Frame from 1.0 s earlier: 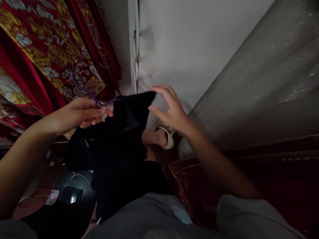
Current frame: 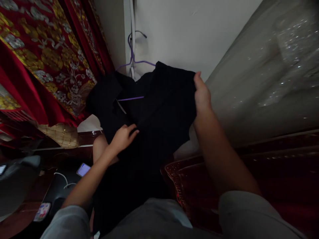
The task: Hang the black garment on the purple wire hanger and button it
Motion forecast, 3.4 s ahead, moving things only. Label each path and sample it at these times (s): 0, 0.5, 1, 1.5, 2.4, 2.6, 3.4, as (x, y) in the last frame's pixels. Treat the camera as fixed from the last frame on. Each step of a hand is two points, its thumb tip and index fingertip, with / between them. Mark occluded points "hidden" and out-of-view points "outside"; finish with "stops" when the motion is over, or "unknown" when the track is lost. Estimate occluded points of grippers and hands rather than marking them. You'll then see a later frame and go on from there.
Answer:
black garment: (145, 116) (148, 107) (147, 108) (158, 107) (148, 116) (147, 113) (139, 120)
left hand: (137, 131)/(137, 129) (138, 137)/(134, 132) (145, 136)/(145, 136) (135, 72)/(132, 73) (136, 94)/(137, 97) (137, 88)/(138, 88) (135, 100)/(138, 94)
right hand: (195, 73)/(182, 79) (140, 145)/(141, 137) (147, 140)/(149, 145) (145, 145)/(152, 151) (135, 80)/(136, 84) (138, 74)/(139, 81) (162, 107)/(163, 117)

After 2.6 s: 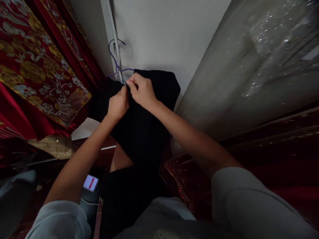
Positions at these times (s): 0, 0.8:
black garment: (140, 116) (132, 123)
left hand: (126, 93)/(127, 92) (127, 104)/(129, 98)
right hand: (125, 79)/(128, 85) (154, 108)/(155, 117)

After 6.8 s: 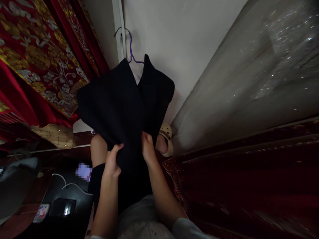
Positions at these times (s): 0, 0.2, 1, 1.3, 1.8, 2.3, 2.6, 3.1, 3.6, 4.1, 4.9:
black garment: (129, 110) (131, 106) (124, 108) (120, 110) (135, 106) (129, 108) (128, 108) (131, 110) (126, 109) (126, 115) (138, 123)
left hand: (124, 143)/(121, 140) (134, 144)/(130, 143) (124, 145)/(111, 138) (109, 142)/(95, 138) (135, 143)/(135, 141) (136, 146)/(137, 148) (132, 147)/(133, 149) (138, 152)/(138, 156) (145, 155)/(149, 156) (136, 78)/(136, 78) (103, 117)/(100, 122)
right hand: (141, 127)/(140, 138) (144, 128)/(142, 133) (139, 132)/(139, 135) (139, 136)/(142, 144) (136, 136)/(136, 145) (137, 134)/(141, 145) (133, 132)/(137, 143) (129, 83)/(137, 93) (140, 57)/(144, 70) (136, 67)/(141, 79) (140, 122)/(144, 125)

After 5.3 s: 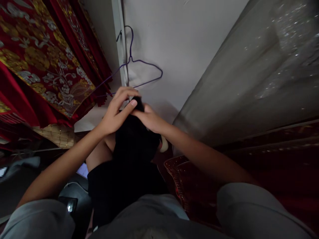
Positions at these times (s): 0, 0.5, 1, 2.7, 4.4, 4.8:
black garment: (136, 133) (126, 128) (137, 119) (138, 108) (134, 113) (130, 107)
purple wire hanger: (130, 65) (130, 65) (130, 65) (129, 61) (125, 61) (119, 67)
left hand: (135, 100)/(139, 101) (104, 129)/(101, 132) (104, 110)/(104, 115) (99, 83)/(102, 84) (127, 127)/(124, 129) (132, 135)/(127, 124)
right hand: (127, 112)/(124, 111) (133, 88)/(131, 90) (159, 89)/(166, 92) unknown

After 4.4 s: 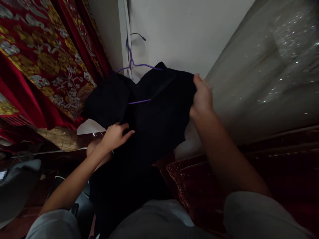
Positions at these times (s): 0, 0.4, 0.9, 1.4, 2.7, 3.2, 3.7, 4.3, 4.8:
black garment: (140, 116) (137, 111) (137, 112) (135, 112) (138, 109) (141, 115) (133, 118) (135, 127) (141, 132)
purple wire hanger: (132, 66) (130, 73) stops
left hand: (133, 131)/(128, 132) (138, 139)/(134, 128) (137, 144)/(123, 127) (134, 146)/(136, 143) (141, 142)/(142, 143) (138, 83)/(138, 84) (87, 104)/(89, 111) (125, 110)/(123, 111) (131, 136)/(127, 138)
right hand: (195, 77)/(193, 80) (142, 139)/(145, 134) (137, 149)/(139, 139) (136, 144)/(135, 142) (137, 72)/(140, 78) (137, 79)/(141, 89) (137, 122)/(143, 125) (117, 134)/(116, 123) (138, 133)/(143, 129)

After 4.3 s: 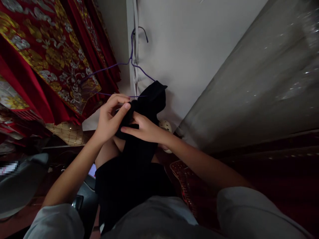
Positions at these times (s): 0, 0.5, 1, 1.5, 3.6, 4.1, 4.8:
black garment: (141, 123) (146, 128) (138, 129) (133, 127) (140, 109) (138, 113) (136, 118)
purple wire hanger: (131, 67) (131, 67) (131, 67) (131, 67) (136, 64) (144, 65) (152, 66)
left hand: (131, 105)/(128, 107) (135, 132)/(131, 134) (125, 128)/(121, 133) (108, 129)/(105, 132) (109, 80)/(112, 81) unknown
right hand: (122, 130)/(121, 119) (143, 128)/(148, 125) (137, 95)/(133, 91) (140, 92)/(135, 89) (201, 68)/(169, 80) (180, 97)/(153, 109) (167, 101)/(175, 81)

